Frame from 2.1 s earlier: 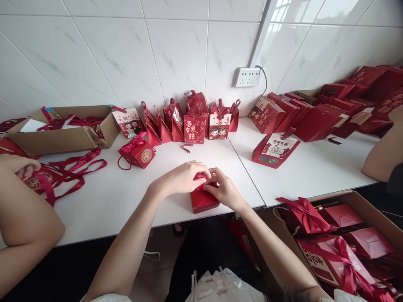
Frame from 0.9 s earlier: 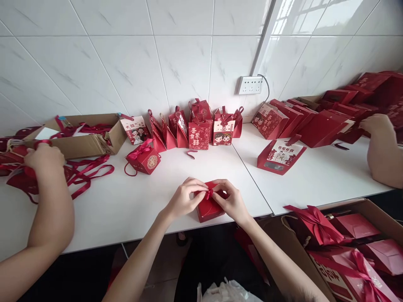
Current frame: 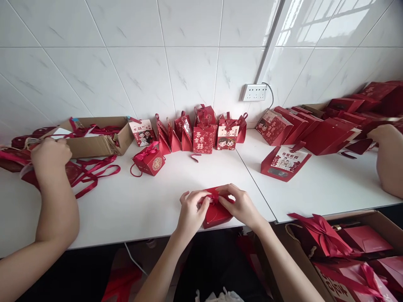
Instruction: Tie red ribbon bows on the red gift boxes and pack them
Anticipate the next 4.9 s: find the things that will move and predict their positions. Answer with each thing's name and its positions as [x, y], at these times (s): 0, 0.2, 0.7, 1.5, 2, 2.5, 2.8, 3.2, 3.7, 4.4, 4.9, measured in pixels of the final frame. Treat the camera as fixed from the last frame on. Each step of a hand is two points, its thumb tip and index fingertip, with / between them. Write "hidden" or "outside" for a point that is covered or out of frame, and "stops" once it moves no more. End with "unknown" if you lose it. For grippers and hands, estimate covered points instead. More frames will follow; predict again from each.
red gift box with ribbon bow: [215, 209] [217, 208] [221, 206] stops
left hand: [207, 198]/[213, 198] [213, 202]/[214, 198] [218, 197]/[217, 195] [217, 192]/[215, 196] [211, 193]/[211, 197] [212, 202]/[211, 207] [212, 203]/[210, 208] [210, 202]/[207, 208] [207, 202]/[207, 198] [221, 198]/[223, 198] [219, 197]/[222, 196]
right hand: [221, 196]/[216, 192] [221, 196]/[216, 193] [226, 194]/[221, 191] [227, 200]/[223, 198] [235, 196]/[230, 199] [238, 197]/[242, 209] [228, 197]/[237, 210] [234, 196]/[241, 207] [242, 190]/[239, 204] [226, 180]/[227, 179] [204, 184]/[207, 187]

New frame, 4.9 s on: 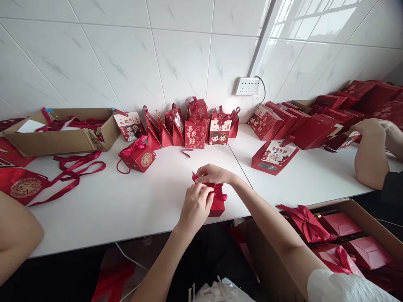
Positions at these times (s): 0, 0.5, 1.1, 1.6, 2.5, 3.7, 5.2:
red gift box with ribbon bow: [213, 200] [214, 199] [213, 198] [213, 198] [208, 198] [206, 191] [204, 196]
left hand: [211, 193]/[214, 192] [209, 192]/[214, 195] [210, 192]/[214, 190] [208, 191]/[213, 184] [198, 194]/[192, 205] [183, 190]/[174, 179] [192, 200]/[188, 198]
right hand: [195, 180]/[198, 183] [196, 175]/[197, 179] [217, 176]/[222, 180] [224, 171]/[225, 177] [220, 190]/[229, 202] [241, 181]/[227, 189] [220, 183]/[222, 197]

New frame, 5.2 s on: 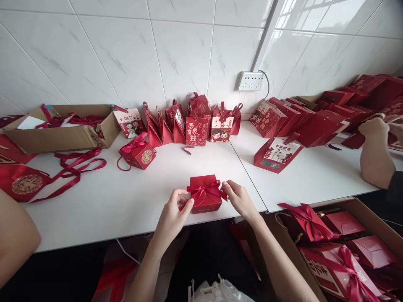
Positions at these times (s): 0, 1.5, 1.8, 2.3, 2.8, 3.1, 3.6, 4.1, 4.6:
red gift box with ribbon bow: [205, 194] [209, 196] [209, 196] [209, 195] [207, 194] [206, 196] [206, 196] [210, 196] [225, 190]
left hand: [192, 198]/[189, 196] [208, 187]/[208, 191] [208, 189]/[208, 192] [208, 189]/[210, 191] [189, 179]/[189, 185] [194, 184]/[185, 198] [193, 184]/[187, 197] [198, 184]/[195, 192] [231, 211]/[236, 213]
right hand: [221, 181]/[224, 195] [226, 186]/[228, 194] [216, 181]/[225, 196] [217, 183]/[221, 191] [222, 180]/[225, 194] [220, 181]/[225, 195] [220, 185]/[225, 195] [222, 216]/[222, 178] [223, 218]/[248, 168]

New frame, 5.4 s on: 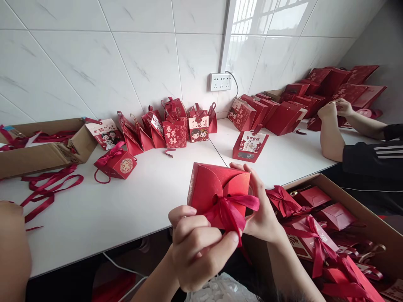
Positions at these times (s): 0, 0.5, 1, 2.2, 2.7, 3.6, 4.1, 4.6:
red gift box with ribbon bow: [219, 197] [229, 194] [244, 185] hidden hidden [246, 195] [235, 207] [232, 204]
left hand: [225, 225]/[232, 237] [196, 176]/[194, 181] [225, 206]/[229, 192] outside [264, 269]/[267, 218] [205, 198]/[210, 199] [200, 186]/[206, 190] [231, 225]/[235, 230]
right hand: [221, 226]/[246, 166] [232, 218]/[255, 166] [274, 194]/[239, 174] unknown

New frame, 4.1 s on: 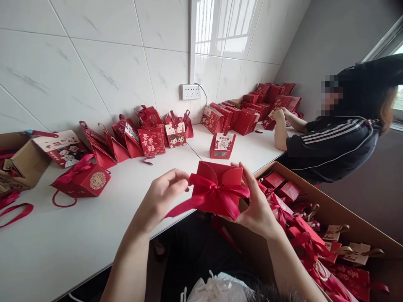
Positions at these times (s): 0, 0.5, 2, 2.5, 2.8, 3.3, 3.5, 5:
red gift box with ribbon bow: [217, 190] [215, 188] [228, 194] [238, 188] [239, 187] [240, 187] [240, 187] hidden
left hand: [187, 178]/[192, 183] [216, 202]/[219, 204] [247, 223]/[253, 229] [256, 216]/[265, 219] [258, 217]/[268, 219] [261, 217]/[269, 220] [263, 217]/[270, 220] [244, 184]/[242, 179]
right hand: [219, 211]/[241, 163] [217, 211]/[238, 163] [230, 218]/[258, 165] [238, 212]/[265, 161] [242, 206]/[265, 161] stops

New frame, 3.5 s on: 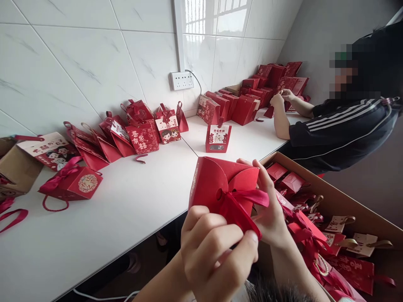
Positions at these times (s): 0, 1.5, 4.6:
left hand: [246, 232]/[253, 237] [240, 179]/[239, 174] [122, 182]/[125, 186]

